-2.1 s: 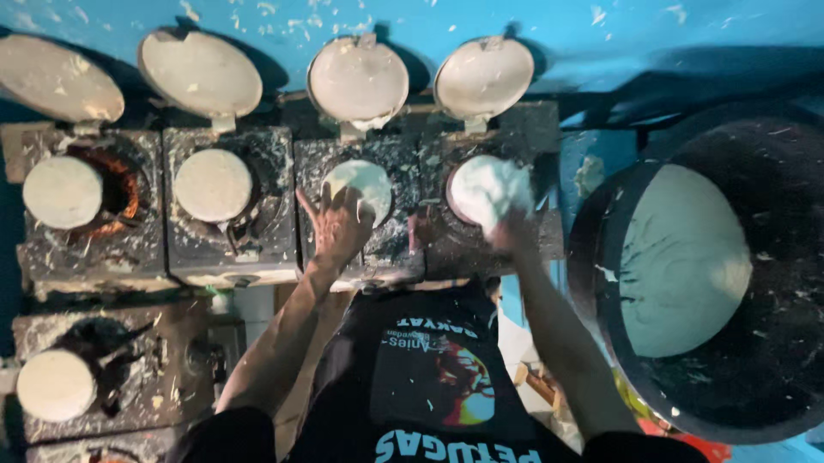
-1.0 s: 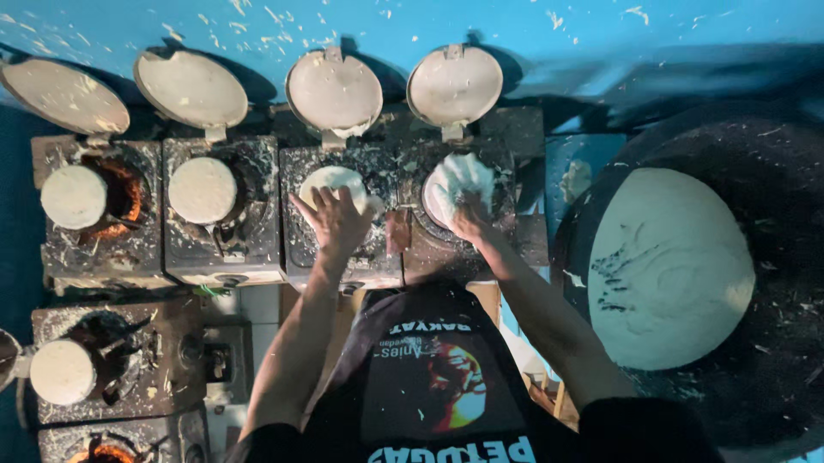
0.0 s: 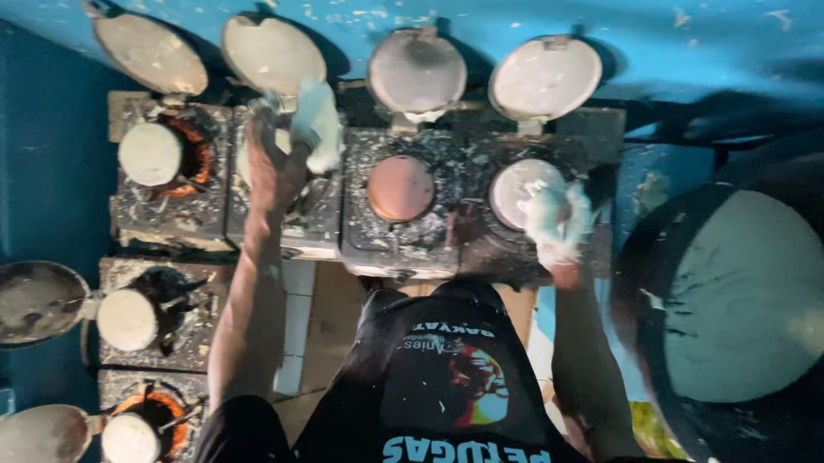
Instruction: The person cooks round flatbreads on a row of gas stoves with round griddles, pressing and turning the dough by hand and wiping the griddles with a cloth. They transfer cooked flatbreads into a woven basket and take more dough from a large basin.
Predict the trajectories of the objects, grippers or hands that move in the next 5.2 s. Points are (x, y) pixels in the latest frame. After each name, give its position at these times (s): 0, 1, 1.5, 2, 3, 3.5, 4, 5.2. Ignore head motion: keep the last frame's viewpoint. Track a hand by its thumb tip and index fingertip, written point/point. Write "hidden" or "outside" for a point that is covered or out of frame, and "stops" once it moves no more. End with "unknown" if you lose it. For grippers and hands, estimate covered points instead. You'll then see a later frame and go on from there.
stack of thin round flatbreads: (313, 126) (265, 155) (260, 152) (274, 158) (267, 155) (21, 253) (100, 321) (102, 314)
lump of sticky white dough: (558, 221) (416, 192) (393, 201) (395, 191) (431, 159) (364, 146) (297, 148) (300, 155)
left hand: (308, 143)/(296, 130) (303, 178)/(291, 150) (305, 177)/(290, 150) (304, 195)/(293, 177) (309, 186)/(286, 163) (60, 266)/(47, 265) (163, 339)/(145, 323) (137, 324)/(117, 309)
right hand: (565, 195)/(541, 190) (401, 209)/(405, 197) (373, 216)/(377, 204) (378, 194)/(384, 182) (443, 127)/(416, 132) (340, 130)/(335, 138) (287, 170)/(286, 155) (279, 158)/(287, 143)

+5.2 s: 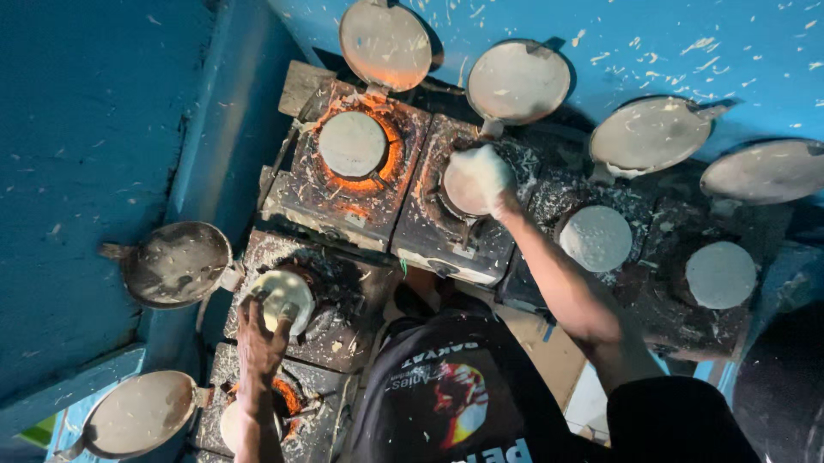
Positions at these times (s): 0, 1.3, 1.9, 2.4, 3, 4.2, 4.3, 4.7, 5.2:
stack of thin round flatbreads: (281, 301) (274, 298) (274, 299) (270, 299) (276, 299) (173, 395) (196, 423) (241, 426) (231, 429)
lump of sticky white dough: (479, 177) (433, 153) (361, 136) (344, 144) (354, 123) (288, 287) (265, 289) (285, 280) (270, 287)
left hand: (292, 313)/(269, 291) (241, 219)/(227, 198) (307, 326)/(288, 308) (308, 307)/(286, 294) (318, 317)/(291, 304) (209, 414)/(182, 404) (234, 432)/(204, 419) (280, 439)/(256, 430) (275, 430)/(252, 423)
right hand: (460, 176)/(464, 161) (430, 122)/(413, 127) (347, 153)/(354, 131) (317, 157)/(320, 133) (329, 132)/(335, 122) (277, 289)/(265, 288) (264, 312)/(250, 307) (288, 295)/(281, 273) (253, 308)/(244, 277)

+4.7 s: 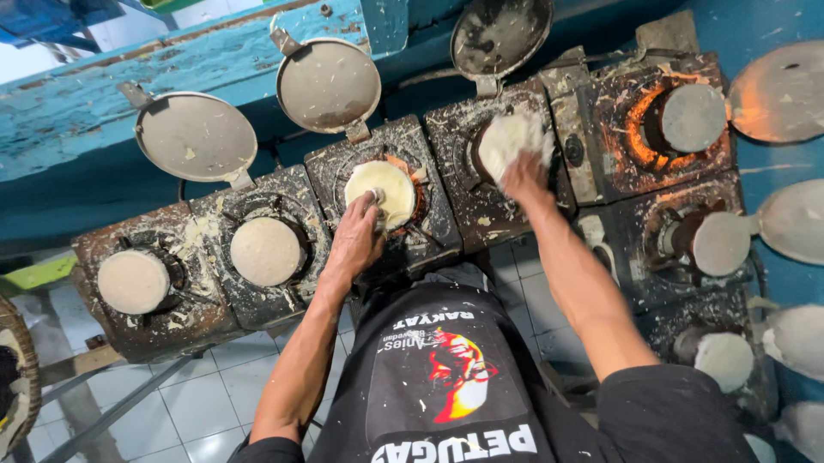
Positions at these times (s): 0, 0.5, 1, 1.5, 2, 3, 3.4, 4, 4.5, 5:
stack of thin round flatbreads: (381, 194) (379, 188) (381, 186) (379, 188) (378, 188) (255, 249) (261, 248) (263, 247) (260, 250) (267, 248)
lump of sticky white dough: (514, 143) (525, 137) (526, 133) (577, 113) (560, 158) (392, 174) (403, 176) (374, 184) (394, 208) (436, 288)
left hand: (383, 235)/(377, 209) (394, 226)/(384, 201) (390, 213)/(385, 200) (391, 233)/(382, 201) (388, 218)/(378, 200) (283, 276)/(274, 260) (295, 275)/(282, 249) (296, 277)/(284, 251) (245, 246)/(223, 221) (255, 243)/(245, 225)
right hand: (504, 154)/(513, 134) (497, 134)/(514, 106) (499, 128)/(517, 107) (576, 94)/(571, 93) (598, 117)/(554, 122) (374, 197)/(379, 188) (394, 204)/(406, 196) (357, 186)/(352, 163) (380, 193)/(377, 171) (463, 263)/(426, 253)

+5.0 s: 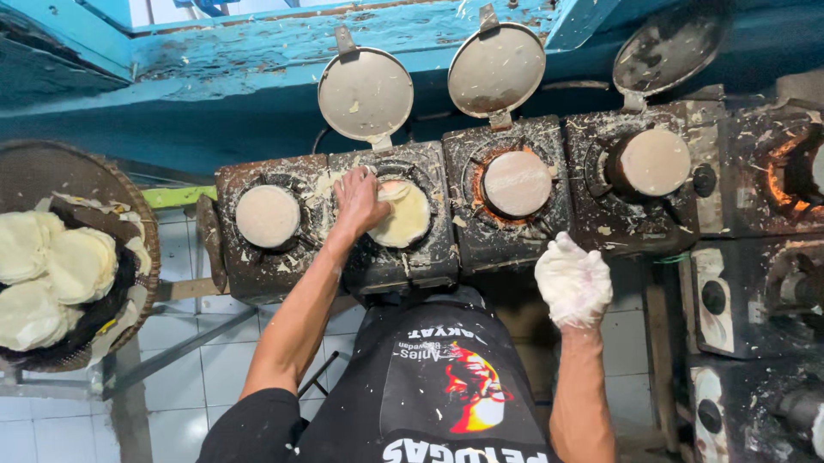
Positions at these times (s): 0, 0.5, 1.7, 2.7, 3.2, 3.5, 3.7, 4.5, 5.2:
stack of thin round flatbreads: (398, 212) (419, 241) (271, 213) (269, 211) (267, 211) (267, 208) (263, 209) (213, 231) (85, 265)
lump of sticky white dough: (572, 279) (552, 288) (406, 193) (393, 213) (412, 208) (410, 196) (464, 168) (467, 228) (326, 243)
left hand: (384, 206)/(377, 188) (407, 252)/(399, 233) (289, 248)/(279, 224) (303, 230)/(279, 213) (305, 225)/(277, 208) (292, 215)/(275, 212) (298, 210)/(276, 208) (191, 244)/(198, 230) (58, 282)/(26, 271)
right hand: (609, 258)/(568, 242) (594, 271)/(558, 246) (383, 209)/(391, 196) (376, 217)/(380, 193) (384, 204)/(394, 188) (408, 182)/(402, 170) (455, 152)/(439, 153) (481, 200)/(451, 198) (324, 210)/(314, 208)

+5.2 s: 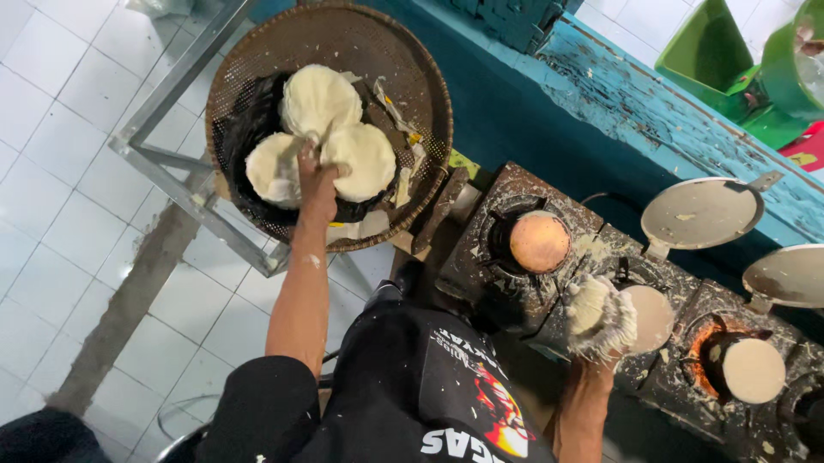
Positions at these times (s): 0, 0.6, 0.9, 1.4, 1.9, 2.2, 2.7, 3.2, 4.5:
lump of sticky white dough: (597, 315) (628, 362) (614, 403) (590, 345) (545, 252) (534, 242) (569, 248) (646, 274) outside
left hand: (342, 166)/(316, 132) (386, 181)/(366, 155) (516, 210)/(520, 176) (526, 169)/(531, 136) (474, 210)/(501, 232) (486, 207)/(512, 235) (488, 216)/(511, 237) (486, 218)/(505, 237) outside
right hand: (630, 294)/(605, 277) (664, 379)/(641, 341) (649, 411)/(640, 378) (614, 324)/(603, 309) (522, 246)/(542, 229) (540, 222)/(557, 208) (532, 218)/(544, 207) (670, 267)/(629, 238) outside

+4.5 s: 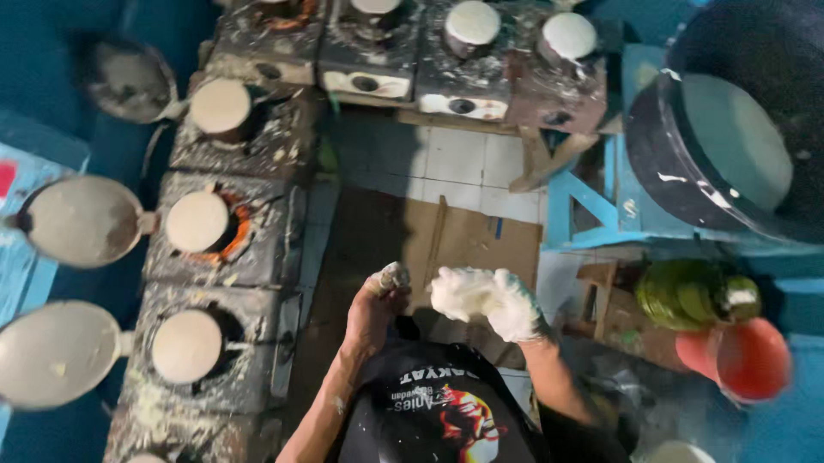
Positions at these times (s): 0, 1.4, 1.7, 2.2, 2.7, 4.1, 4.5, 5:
lump of sticky white dough: (484, 298) (688, 190) (693, 181) (660, 202) outside (793, 192) (794, 127) (682, 94)
left hand: (383, 279)/(395, 273) (713, 157)/(725, 143) (734, 148)/(747, 137) (718, 162)/(731, 149) (742, 155)/(766, 139) (726, 150)/(737, 135) (612, 51)/(609, 43) (581, 11)/(568, 22)
right hand: (489, 275)/(454, 266) (674, 191)/(673, 196) (685, 182)/(684, 187) (644, 203)/(644, 205) outside outside outside/(806, 99) (704, 82)/(673, 76)

